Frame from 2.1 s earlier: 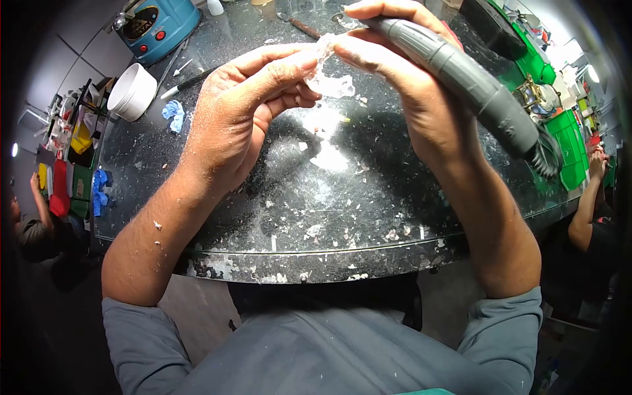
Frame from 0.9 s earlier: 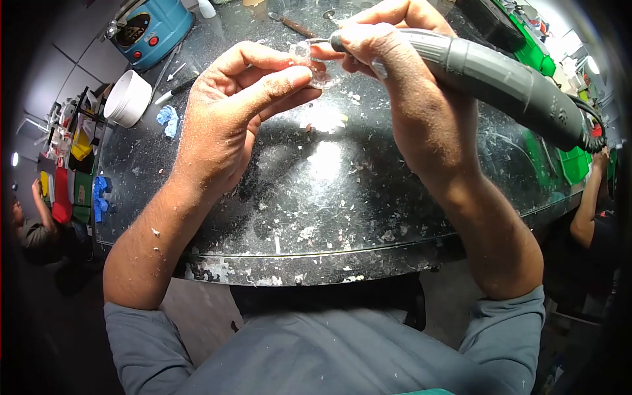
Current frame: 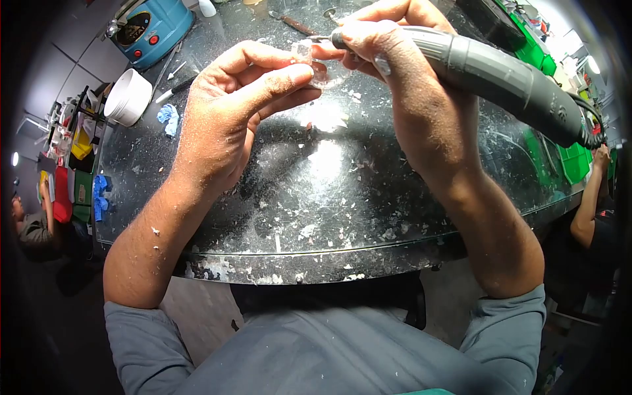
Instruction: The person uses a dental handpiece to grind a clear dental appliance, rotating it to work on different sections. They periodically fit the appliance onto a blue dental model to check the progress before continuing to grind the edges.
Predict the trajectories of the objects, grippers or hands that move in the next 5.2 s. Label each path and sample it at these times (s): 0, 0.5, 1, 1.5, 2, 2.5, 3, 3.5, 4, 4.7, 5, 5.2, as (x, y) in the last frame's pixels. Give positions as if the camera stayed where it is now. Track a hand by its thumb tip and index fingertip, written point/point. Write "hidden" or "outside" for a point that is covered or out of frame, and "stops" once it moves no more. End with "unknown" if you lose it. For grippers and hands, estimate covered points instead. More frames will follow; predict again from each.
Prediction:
clear dental appliance: (310, 59) (310, 59) (309, 59) (308, 55) (309, 56) (309, 58) (316, 54) (328, 40) (314, 44) (319, 32) stops
grey dental handpiece: (476, 69) (477, 66) (477, 68) (475, 77) (471, 81) (469, 83) (448, 60) (446, 44) (432, 95) (440, 70) (436, 58) (437, 55)
left hand: (291, 72)/(297, 60) (293, 69)/(300, 59) (296, 71)/(300, 59) (299, 73)/(298, 59) (300, 78)/(301, 64) (298, 79)/(299, 65) (296, 68)/(295, 45) (290, 69)/(293, 45) (287, 74)/(285, 41) (275, 62)/(271, 38) (270, 50)/(271, 53) (257, 39)/(269, 50)
right hand: (364, 33)/(372, 13) (358, 35)/(366, 15) (358, 38)/(364, 16) (357, 40)/(363, 18) (353, 43)/(360, 21) (341, 48)/(348, 25) (329, 39)/outside (364, 28)/(360, 7) (323, 54)/outside (340, 32)/outside stops

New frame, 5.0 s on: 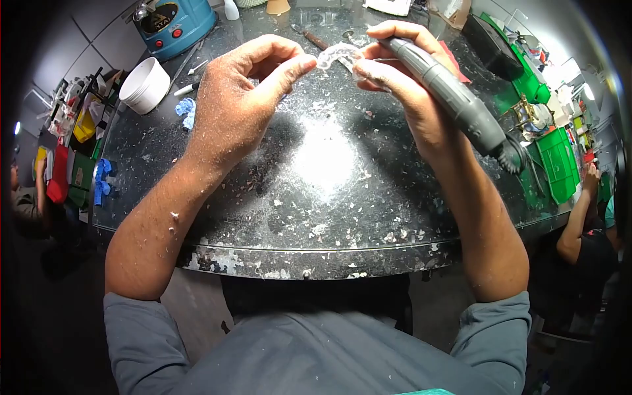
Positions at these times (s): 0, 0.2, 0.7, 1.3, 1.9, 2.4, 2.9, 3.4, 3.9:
clear dental appliance: (339, 53) (340, 49) (334, 62) (336, 51) (339, 57) (340, 57) (305, 73) stops
grey dental handpiece: (444, 89) (445, 86) (437, 88) (446, 81) (444, 91) (441, 101) (461, 63) (376, 73) (356, 94)
left hand: (307, 64)/(305, 66) (298, 52)/(304, 63) (313, 69)/(324, 57) (316, 69)/(325, 75) (304, 56)/(313, 53) (298, 67)/(297, 70) (308, 79)/(310, 52) (406, 132)/(379, 136) (395, 175)/(369, 187)
right hand: (369, 60)/(372, 34) (368, 59)/(374, 32) (357, 68)/(360, 43) (375, 66)/(362, 47) (358, 70)/(363, 44) (351, 80)/(359, 45) (397, 37)/(373, 30) (468, 27)/(410, 58) (359, 120)/(323, 125)

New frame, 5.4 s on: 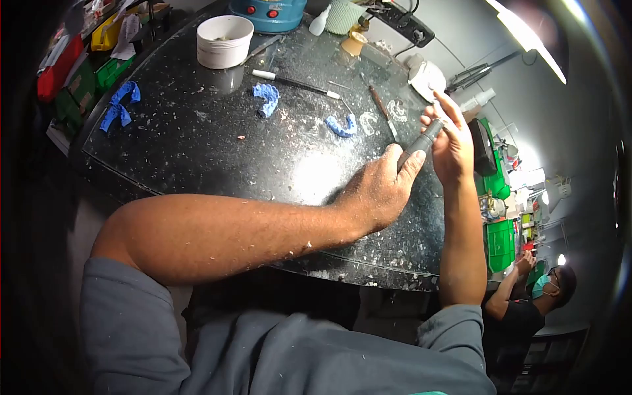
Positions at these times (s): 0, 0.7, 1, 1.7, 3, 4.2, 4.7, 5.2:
clear dental appliance: (367, 122) (367, 122) (367, 122) (367, 122) (365, 126) (374, 120) (401, 125) (399, 112)
grey dental handpiece: (419, 146) (421, 160) (420, 156) (457, 185) (448, 104) (447, 120) (460, 174) (469, 174)
left hand: (419, 153)/(399, 171) (423, 168)/(404, 185) (422, 165)/(405, 183) (421, 203)/(425, 192) (364, 129)/(381, 116) (391, 103)/(390, 103) (402, 138)/(406, 124) (395, 125)/(405, 115)
right hand: (441, 106)/(434, 91) (458, 132)/(456, 121) (452, 132)/(447, 119) (504, 159)/(450, 185) (443, 91)/(447, 81) (415, 93)/(415, 84) (433, 140)/(441, 124) (440, 142)/(441, 128)

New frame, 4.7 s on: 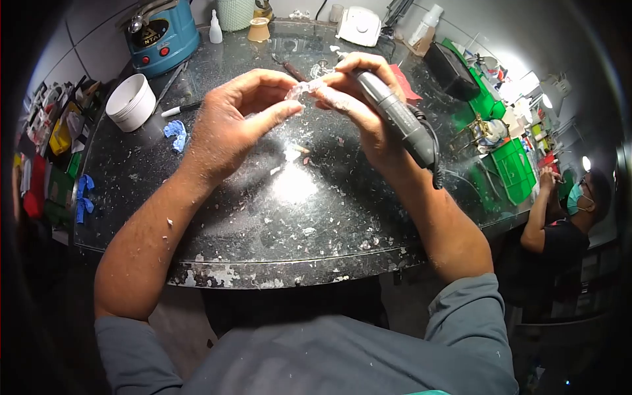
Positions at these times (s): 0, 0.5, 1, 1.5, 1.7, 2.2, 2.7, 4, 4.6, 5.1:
grey dental handpiece: (393, 113) (409, 108) (408, 108) (404, 110) (405, 112) (404, 112) (408, 110) (390, 46) (378, 41) (381, 64)
left hand: (294, 107)/(296, 88) (280, 97)/(286, 80) (281, 102)/(288, 85) (280, 105)/(290, 88) (282, 103)/(290, 87) (291, 109)/(291, 92) (284, 106)/(291, 89) (273, 77)/(282, 70) (284, 81)/(291, 79) (279, 79)/(284, 79)
right hand: (331, 90)/(338, 65) (342, 86)/(340, 70) (336, 94)/(335, 81) (329, 99)/(330, 83) (331, 98)/(331, 82) (333, 96)/(334, 83) (335, 95)/(333, 81) (370, 36)/(381, 23) (365, 39)/(368, 18) (380, 16)/(385, 12)

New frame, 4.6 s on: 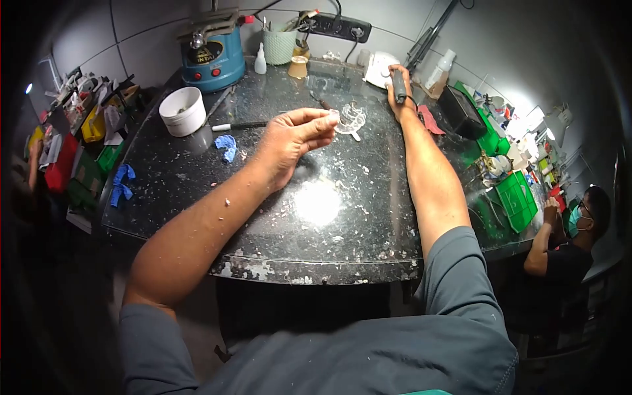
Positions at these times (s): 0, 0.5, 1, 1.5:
grey dental handpiece: (399, 86) (401, 108) (404, 154) (409, 165)
left hand: (330, 116)/(334, 116) (326, 114)/(328, 114) (322, 117)/(324, 115) (339, 136)/(337, 129)
right hand: (387, 84)/(391, 65) (401, 64)/(405, 59) (364, 139)/(370, 119) (370, 147)/(373, 130)

